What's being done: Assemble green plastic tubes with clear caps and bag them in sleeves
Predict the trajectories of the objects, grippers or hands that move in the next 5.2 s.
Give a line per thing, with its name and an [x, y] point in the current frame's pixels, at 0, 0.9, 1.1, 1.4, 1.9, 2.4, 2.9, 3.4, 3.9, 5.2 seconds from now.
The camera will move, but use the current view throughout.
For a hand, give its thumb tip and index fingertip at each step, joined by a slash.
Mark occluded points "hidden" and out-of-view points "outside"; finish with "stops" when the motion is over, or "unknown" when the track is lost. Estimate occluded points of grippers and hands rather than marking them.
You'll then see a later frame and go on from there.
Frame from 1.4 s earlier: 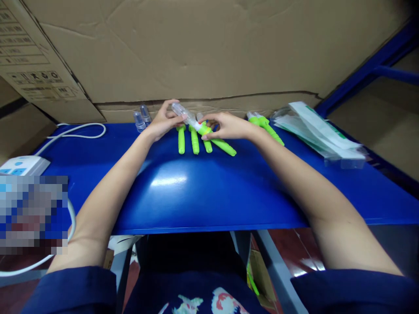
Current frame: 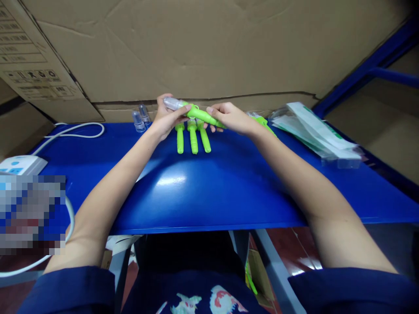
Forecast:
green plastic tube: [202, 115] [192, 106] [193, 106] [193, 109] [191, 112] [170, 138] stops
green plastic tube: [253, 124] [253, 124] [253, 124] [253, 124] [253, 124] [253, 124] [253, 124] [257, 132] [254, 135] [244, 135]
clear plastic cap: [173, 104] [159, 102] [160, 102] [160, 101] [161, 99] [165, 114] [172, 116] stops
left hand: [188, 103]/[172, 94] [169, 89]/[162, 96] [169, 90]/[163, 95] [169, 88]/[162, 92] [173, 92]/[155, 86] [173, 116]/[163, 105] [176, 126]/[168, 117] [158, 103]/[153, 97] [149, 112]/[139, 105] [152, 133]/[141, 112]
right hand: [196, 106]/[200, 120] [196, 115]/[207, 111] [197, 112]/[211, 115] [202, 106]/[212, 117] [200, 110]/[207, 122] [196, 119]/[206, 125] [206, 112]/[214, 115] [250, 114]/[254, 117] [243, 122]/[245, 125] [231, 134]/[230, 116]

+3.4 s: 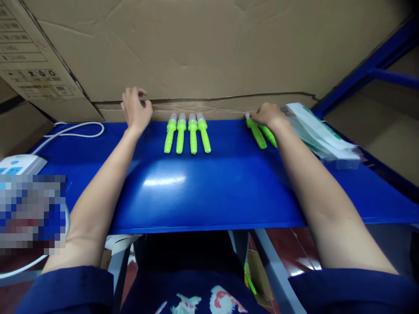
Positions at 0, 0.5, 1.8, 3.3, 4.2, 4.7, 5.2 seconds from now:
green plastic tube: [257, 133] [254, 135] [244, 135] [218, 137] [223, 134] [195, 108] [199, 115]
clear plastic cap: [139, 122] [140, 123] [144, 126] [184, 119] [194, 125] [167, 114] [173, 116]
left hand: [158, 103]/[153, 97] [149, 112]/[139, 105] [151, 132]/[141, 112] [199, 122]/[194, 120] [205, 137]/[198, 125] [177, 116]/[171, 118] [186, 124]/[175, 116]
right hand: [250, 114]/[254, 117] [243, 122]/[245, 125] [231, 134]/[230, 117] [198, 137]/[199, 122] [196, 126]/[203, 130] [202, 110]/[206, 110] [210, 99]/[218, 123]

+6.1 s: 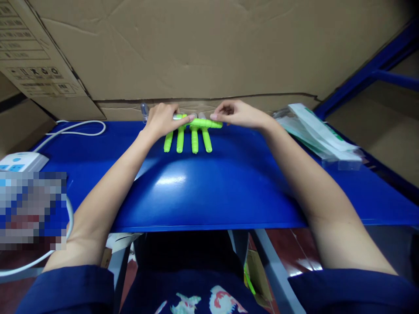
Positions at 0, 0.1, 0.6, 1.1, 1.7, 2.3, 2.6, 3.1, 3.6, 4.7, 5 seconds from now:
green plastic tube: [201, 122] [200, 118] [202, 117] [202, 114] [202, 115] [203, 121] [209, 128] [240, 126] [240, 133] [232, 141] [228, 141]
clear plastic cap: [175, 118] [174, 116] [177, 118] [175, 119] [176, 120] [179, 125] [192, 127] [212, 118] [218, 123] stops
clear plastic cap: [145, 111] [145, 111] [145, 111] [145, 111] [145, 111] [145, 111] [145, 111] [145, 111] [146, 111] [150, 112] [154, 113]
left hand: [191, 116]/[178, 116] [189, 112]/[177, 116] [191, 126]/[178, 118] [188, 119]/[178, 123] [192, 128]/[176, 119] [196, 128]/[182, 124] [205, 129]/[193, 120] [159, 99]/[159, 100] [144, 117]/[146, 105] [152, 122]/[151, 103] [155, 121]/[155, 105]
right hand: [207, 118]/[215, 119] [208, 127]/[212, 120] [208, 119]/[220, 129] [207, 117]/[215, 114] [209, 101]/[224, 118] [201, 126]/[201, 119] [201, 135]/[197, 123] [220, 132]/[223, 129] [222, 136]/[226, 139] [218, 141]/[222, 133] [217, 136]/[220, 133]

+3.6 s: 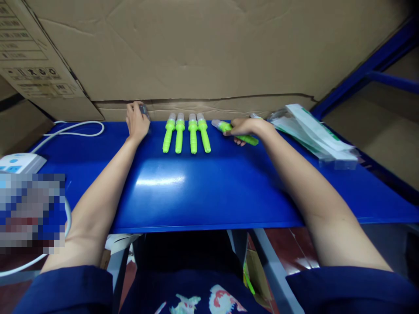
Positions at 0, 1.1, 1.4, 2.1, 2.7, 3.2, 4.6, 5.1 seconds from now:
green plastic tube: [238, 133] [230, 141] [226, 142] [213, 137] stops
green plastic tube: [263, 124] [263, 124] [263, 124] [263, 124] [268, 134] [253, 135] [221, 135] [222, 130]
clear plastic cap: [217, 124] [217, 125] [217, 123] [209, 118] stops
clear plastic cap: [144, 112] [149, 113] [152, 114] [156, 116] [156, 116] [158, 116] [181, 112] [185, 116]
left hand: [142, 117]/[144, 105] [150, 123]/[149, 104] [154, 122]/[153, 106] [156, 120]/[158, 108] [155, 119]/[158, 110] [160, 119]/[161, 113] [184, 108]/[178, 106] [195, 124]/[190, 115]
right hand: [220, 136]/[225, 139] [216, 141]/[220, 134] [216, 136]/[219, 133] [214, 134]/[213, 119] [253, 117]/[255, 113] [242, 128]/[241, 123] [203, 133]/[197, 120] [198, 127]/[203, 111]

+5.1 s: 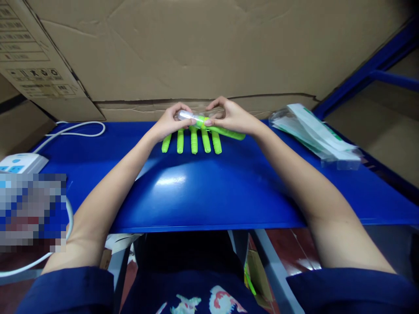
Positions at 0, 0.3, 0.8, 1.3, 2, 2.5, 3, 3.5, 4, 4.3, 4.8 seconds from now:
green plastic tube: [223, 130] [221, 131] [202, 130] [196, 114] [191, 112] [196, 112] [186, 110] [200, 108] [191, 111] [190, 113] [188, 123]
clear plastic cap: [186, 116] [193, 115] [177, 113] [169, 107] [165, 106] [171, 105] [174, 104] [176, 103] [169, 105] [166, 105] [166, 107]
left hand: [196, 124]/[191, 115] [208, 135]/[201, 111] [193, 113]/[182, 112] [187, 111]/[176, 103] [179, 102]/[170, 102] [188, 109]/[175, 101] unknown
right hand: [199, 127]/[204, 111] [198, 118]/[206, 117] [193, 131]/[198, 131] [200, 113]/[208, 124] [198, 112]/[204, 114] [208, 99]/[216, 115] [200, 110]/[208, 114] [211, 98]/[220, 115] [202, 109]/[210, 118] [198, 123]/[206, 119] [197, 129]/[210, 138]

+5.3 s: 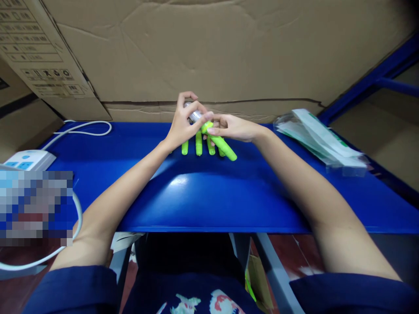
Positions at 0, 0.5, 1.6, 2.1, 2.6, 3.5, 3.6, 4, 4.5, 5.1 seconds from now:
green plastic tube: [219, 141] [222, 130] [247, 118] [267, 112] [282, 108] [295, 84] [299, 82] [250, 109] [224, 128] [235, 119]
clear plastic cap: [196, 116] [194, 112] [221, 94] [251, 101] [273, 106] [322, 11] [335, 7] [257, 61] [221, 87] [241, 77]
clear plastic sleeve with white and green insert: hidden hidden [327, 133] [327, 133] [334, 135] [258, 76] [261, 72] [223, 108] [193, 130] [188, 131]
left hand: [214, 116]/[203, 115] [199, 100]/[196, 105] [189, 95]/[198, 99] [182, 94]/[195, 106] [184, 94]/[196, 108] [187, 103]/[193, 110] [189, 104]/[194, 111] [202, 111]/[199, 110] [210, 126]/[195, 100] [196, 136]/[200, 110]
right hand: [206, 134]/[203, 131] [202, 133]/[209, 118] [219, 111]/[231, 109] unknown

